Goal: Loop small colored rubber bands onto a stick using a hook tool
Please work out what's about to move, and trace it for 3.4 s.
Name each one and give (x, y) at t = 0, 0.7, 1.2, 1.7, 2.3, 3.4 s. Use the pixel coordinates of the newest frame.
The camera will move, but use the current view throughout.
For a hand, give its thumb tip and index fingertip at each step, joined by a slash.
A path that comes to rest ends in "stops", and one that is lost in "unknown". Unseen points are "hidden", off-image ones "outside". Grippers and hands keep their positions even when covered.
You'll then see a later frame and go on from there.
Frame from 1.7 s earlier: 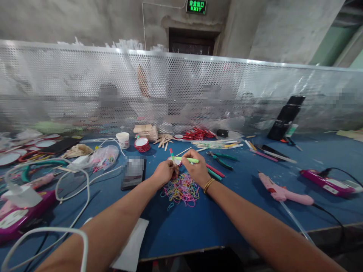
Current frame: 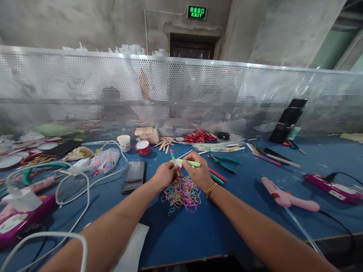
light green hook tool: (189, 162) (188, 163) (189, 162) (189, 161) (190, 160) (196, 175)
stick with red and green bands: (174, 159) (174, 159) (174, 159) (172, 158) (174, 158) (175, 168)
left hand: (183, 166)/(182, 170) (179, 167)/(181, 170) (182, 167)/(181, 171) (183, 165)/(180, 169) (182, 165)/(179, 169) (182, 177)/(180, 183)
right hand: (185, 161)/(186, 164) (185, 161)/(186, 164) (185, 161)/(186, 164) (185, 159)/(186, 163) (187, 158)/(183, 153) (191, 172)/(190, 174)

